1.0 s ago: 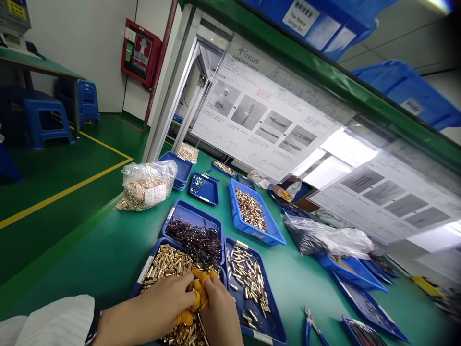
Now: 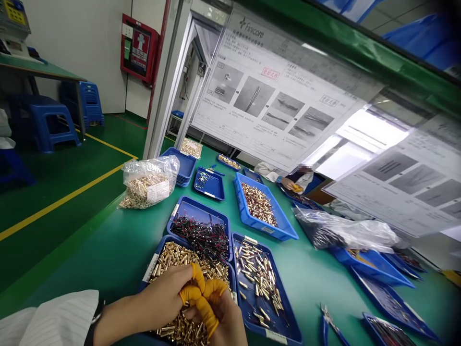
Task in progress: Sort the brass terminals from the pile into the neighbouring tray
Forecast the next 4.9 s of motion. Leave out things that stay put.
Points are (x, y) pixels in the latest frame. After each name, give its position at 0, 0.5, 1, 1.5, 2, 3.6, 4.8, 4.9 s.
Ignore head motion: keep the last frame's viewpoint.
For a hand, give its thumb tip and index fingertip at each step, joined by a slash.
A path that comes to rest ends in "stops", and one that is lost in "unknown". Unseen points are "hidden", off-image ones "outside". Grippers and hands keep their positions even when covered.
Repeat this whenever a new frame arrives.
brass terminal: hidden hidden (201, 275) (201, 281) (200, 287) hidden hidden hidden
small bunch of black and red wires: hidden hidden hidden hidden hidden (216, 227) (225, 239) (227, 242)
left hand: (186, 289)/(198, 297) (190, 285)/(197, 291) (190, 281)/(203, 274) (192, 280)/(204, 284) (191, 284)/(205, 292) (162, 268)/(159, 274) unknown
right hand: (195, 293)/(199, 294) (205, 299)/(205, 300) (208, 288)/(205, 294) (207, 289)/(200, 284) (207, 291)/(207, 290) (216, 223)/(218, 224) (228, 224)/(228, 232) (230, 226)/(230, 235)

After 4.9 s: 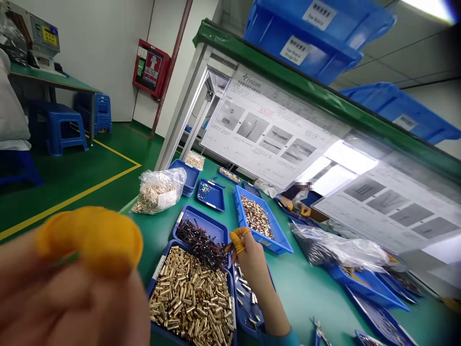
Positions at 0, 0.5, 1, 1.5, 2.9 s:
small bunch of black and red wires: (228, 248) (225, 252) (230, 281) (214, 282) (216, 284)
brass terminal: hidden hidden hidden (206, 279) (201, 266)
right hand: (231, 234)/(231, 242) (229, 241)/(227, 245) (220, 273)/(223, 277) (212, 287)/(213, 283) (216, 283)/(211, 294)

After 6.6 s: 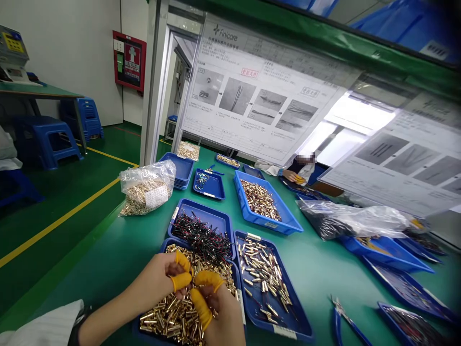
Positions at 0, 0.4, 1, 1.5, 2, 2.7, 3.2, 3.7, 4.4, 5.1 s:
small bunch of black and red wires: (199, 286) (197, 283) (220, 278) (202, 285) (199, 285) (205, 288) hidden hidden (198, 281) (200, 284)
brass terminal: hidden hidden hidden (197, 278) (196, 280) (198, 287) (196, 300) hidden hidden hidden
left hand: (192, 277)/(187, 276) (191, 288)/(196, 292) (172, 303)/(189, 318) (195, 273)/(194, 277) (195, 276)/(196, 278) (192, 286)/(197, 291) (186, 297)/(197, 305) (171, 276)/(187, 279) (191, 279)/(200, 273) (196, 291)/(196, 280)
right hand: (193, 291)/(194, 283) (197, 288)/(195, 297) (219, 278)/(216, 277) (205, 291)/(199, 289) (200, 295)/(195, 286) (205, 291)/(203, 287) (202, 303)/(206, 289) unknown

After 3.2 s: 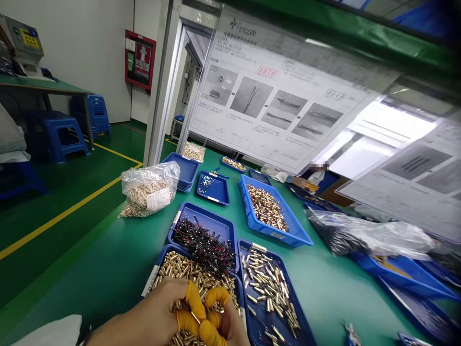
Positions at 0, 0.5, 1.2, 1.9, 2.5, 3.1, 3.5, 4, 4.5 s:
small bunch of black and red wires: hidden hidden (198, 295) (200, 299) (201, 308) (211, 304) (205, 298) hidden hidden
left hand: (184, 311)/(195, 323) (169, 284)/(186, 288) (190, 292)/(200, 287) (196, 307)/(195, 294) (200, 301)/(193, 278) (184, 298)/(195, 310) (179, 288)/(201, 295) (185, 283)/(200, 293) (184, 283)/(196, 290)

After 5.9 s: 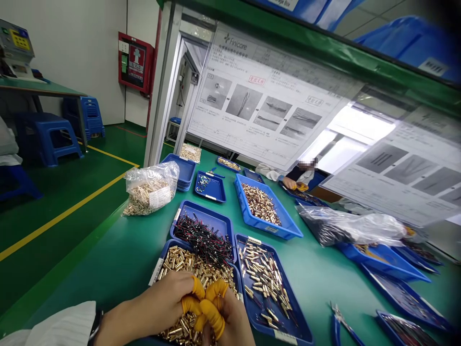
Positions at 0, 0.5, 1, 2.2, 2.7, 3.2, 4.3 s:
small bunch of black and red wires: hidden hidden hidden (209, 293) (217, 281) (212, 283) (208, 283)
left hand: (195, 296)/(200, 308) (194, 304)/(196, 319) (193, 268)/(197, 276) (205, 286)/(202, 274) (172, 293)/(188, 299) (165, 293)/(189, 289) (201, 274)/(204, 274)

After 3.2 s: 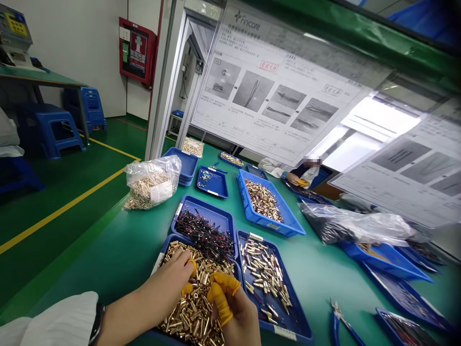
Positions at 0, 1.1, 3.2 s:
brass terminal: hidden (205, 270) (209, 303)
left hand: (166, 287)/(189, 284) (203, 270)/(205, 270) (204, 302)/(209, 304)
right hand: (212, 287)/(208, 280) (211, 286)/(204, 282) (202, 329)/(208, 293)

